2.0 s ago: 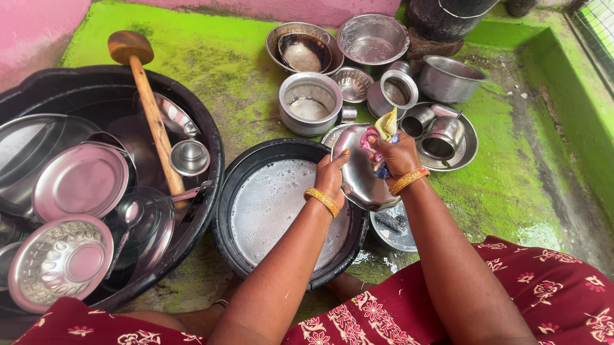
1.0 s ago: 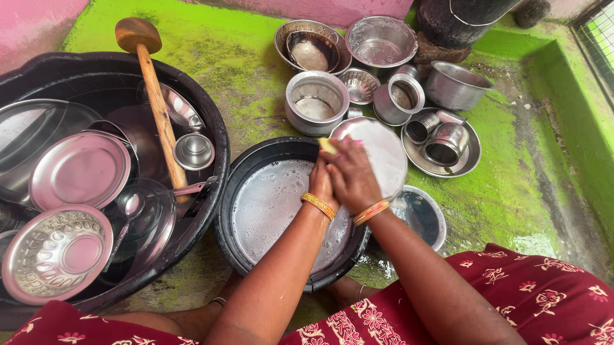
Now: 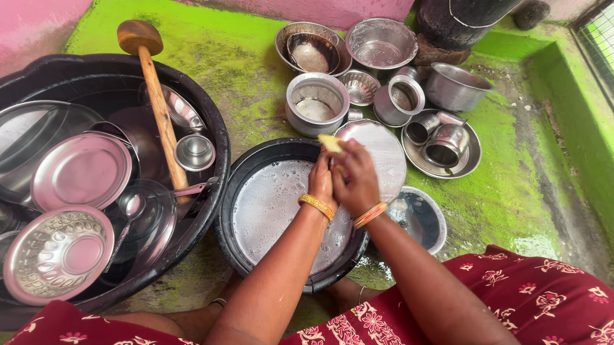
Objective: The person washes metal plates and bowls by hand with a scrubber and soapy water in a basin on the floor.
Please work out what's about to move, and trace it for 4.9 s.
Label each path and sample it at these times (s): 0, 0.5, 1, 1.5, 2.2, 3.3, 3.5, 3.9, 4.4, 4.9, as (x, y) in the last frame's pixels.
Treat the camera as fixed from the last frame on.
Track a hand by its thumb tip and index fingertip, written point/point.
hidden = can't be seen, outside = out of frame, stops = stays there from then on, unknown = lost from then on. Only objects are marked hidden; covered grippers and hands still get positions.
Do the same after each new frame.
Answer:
scalloped steel plate: (369, 162) (370, 170) (371, 165) (371, 164) (368, 164) (350, 150) (360, 156) (367, 158) (371, 163) (370, 153)
yellow and blue scrubber cloth: (334, 149) (405, 141) (343, 146) (341, 145) (402, 146) (335, 145) (339, 137) (340, 147) (389, 141) (361, 125)
left hand: (325, 145)/(339, 143) (330, 147)/(343, 148) (326, 144)/(340, 141) (328, 143)/(342, 141) (326, 141)/(341, 145) (306, 138)/(324, 134) (317, 140)/(334, 136) (324, 139)/(344, 137) (336, 140)/(353, 149) (333, 137)/(351, 141)
right hand: (336, 171)/(331, 157) (420, 130)/(404, 124) (343, 165)/(343, 141) (341, 167)/(337, 144) (401, 140)/(409, 130) (338, 166)/(335, 152) (348, 155)/(346, 138) (343, 157)/(346, 140) (396, 128)/(400, 120) (351, 151)/(355, 128)

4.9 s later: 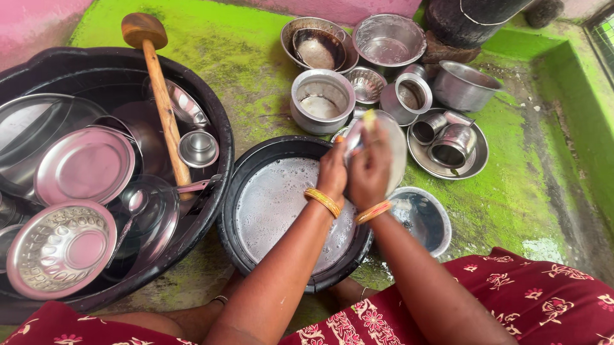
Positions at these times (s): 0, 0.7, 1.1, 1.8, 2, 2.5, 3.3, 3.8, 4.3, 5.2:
scalloped steel plate: (375, 155) (374, 159) (374, 162) (378, 161) (372, 166) (372, 164) (377, 162) (376, 164) (336, 149) (338, 160)
yellow and blue scrubber cloth: (367, 127) (405, 137) (404, 140) (344, 138) (398, 135) (395, 132) (352, 139) (391, 120) (387, 160) (325, 161)
left hand: (338, 138)/(356, 142) (337, 133)/(352, 138) (337, 136)/(350, 139) (336, 137)/(352, 139) (338, 139)/(352, 142) (337, 137)/(353, 142) (336, 136)/(355, 135) (341, 135)/(356, 141) (277, 133)/(297, 137) (302, 144)/(306, 119)
right hand: (356, 152)/(361, 130) (398, 139)/(410, 121) (395, 141)/(404, 122) (350, 166)/(347, 141) (387, 143)/(393, 124) (392, 142)/(401, 123) (350, 160)/(354, 135) (391, 140)/(395, 118) (376, 145)/(381, 132) (316, 176)/(322, 153)

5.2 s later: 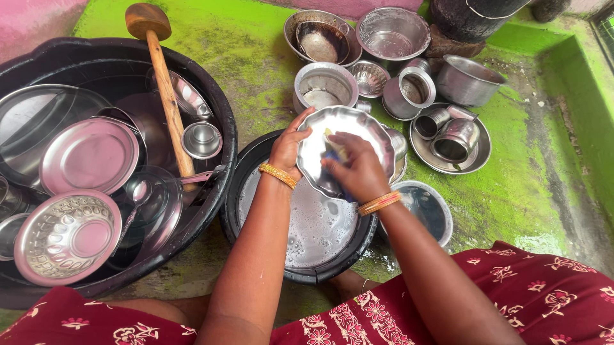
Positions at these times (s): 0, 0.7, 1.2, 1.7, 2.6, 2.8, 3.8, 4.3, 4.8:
scalloped steel plate: (345, 151) (343, 141) (355, 147) (347, 160) (298, 135) (308, 169) (291, 202) (290, 206) (293, 174)
yellow and blue scrubber cloth: (333, 151) (338, 155) (334, 151) (324, 174) (365, 149) (419, 152) (419, 145) (422, 153) (423, 148)
small steel pot with flared rim: (396, 144) (396, 144) (396, 144) (396, 144) (396, 144) (390, 149) (398, 142) (414, 134) (363, 141)
left hand: (309, 134)/(314, 109) (317, 124)/(319, 108) (330, 129)/(319, 125) (324, 143)/(321, 148) (276, 117)/(278, 93) (298, 145)/(316, 128) (286, 178)/(281, 178) (291, 178)/(284, 181) (290, 147)/(291, 146)
right hand: (323, 166)/(330, 143) (327, 176)/(344, 141) (324, 184)/(317, 159) (322, 197)/(316, 166) (355, 150)/(360, 150) (410, 144)/(414, 147) (414, 145)/(427, 147) (427, 145)/(428, 147) (414, 141)/(419, 148)

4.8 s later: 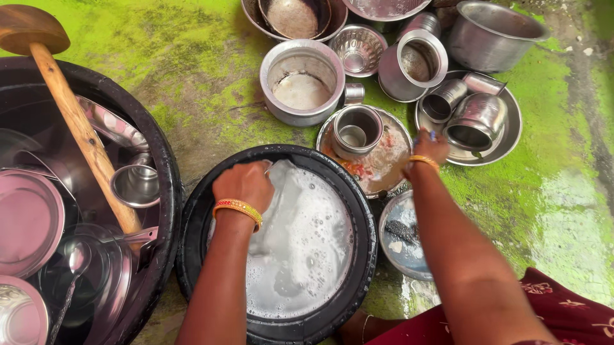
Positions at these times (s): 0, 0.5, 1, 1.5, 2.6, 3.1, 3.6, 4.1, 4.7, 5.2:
scalloped steel plate: (272, 203) (277, 159) (272, 159) (271, 158) (292, 224) (305, 220) (124, 141) (37, 255) stops
yellow and blue scrubber cloth: (431, 136) (451, 128) (479, 116) (520, 100) (443, 170) (423, 164) (464, 155) (403, 183) (452, 189) (407, 205)
large deep steel plate: (468, 120) (460, 137) (463, 112) (490, 93) (389, 164) (363, 149) (413, 133) (362, 174) (337, 145) (329, 141)
rounded steel jar: (476, 123) (469, 141) (510, 158) stops
steel tumbler: (442, 101) (436, 120) (433, 128) (430, 137) stops
slim steel tumbler: (485, 84) (474, 106) (472, 120) (468, 137) stops
round bluish soap bowl: (420, 235) (420, 235) (420, 235) (420, 235) (420, 235) (420, 235) (420, 235) (420, 235) (420, 235) (428, 218)
left hand: (262, 173)/(266, 168) (244, 139)/(241, 126) (238, 138)/(238, 123) (253, 158)/(268, 128) (284, 235)/(278, 222) (302, 197)/(309, 188) (93, 175)/(64, 166) (284, 152)/(295, 132) (310, 164)/(289, 125) (296, 163)/(278, 122)
right hand: (420, 130)/(426, 137) (420, 161)/(424, 160) (474, 97)/(476, 100) (540, 73)/(536, 81) (428, 145)/(429, 144) (405, 142)/(406, 135) (461, 124)/(460, 120) (385, 175)/(390, 162) (464, 167)/(462, 174) (380, 201)/(399, 196)

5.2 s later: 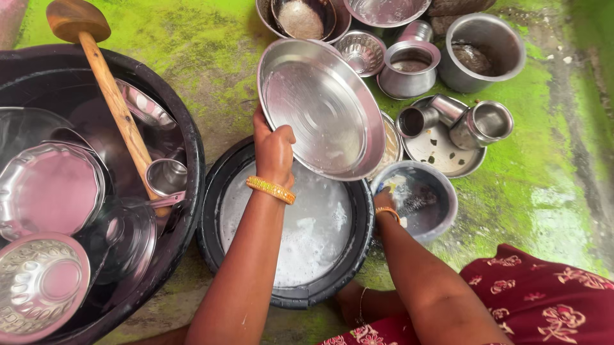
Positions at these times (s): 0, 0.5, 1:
yellow and blue scrubber cloth: (395, 190) (393, 194) (416, 188)
large deep steel plate: (320, 109) (326, 110) (334, 112)
left hand: (290, 134)/(273, 97) (292, 134)/(277, 98) (297, 126)/(284, 85)
right hand: (369, 186)/(387, 182) (369, 194)/(388, 192) (425, 182)/(430, 174)

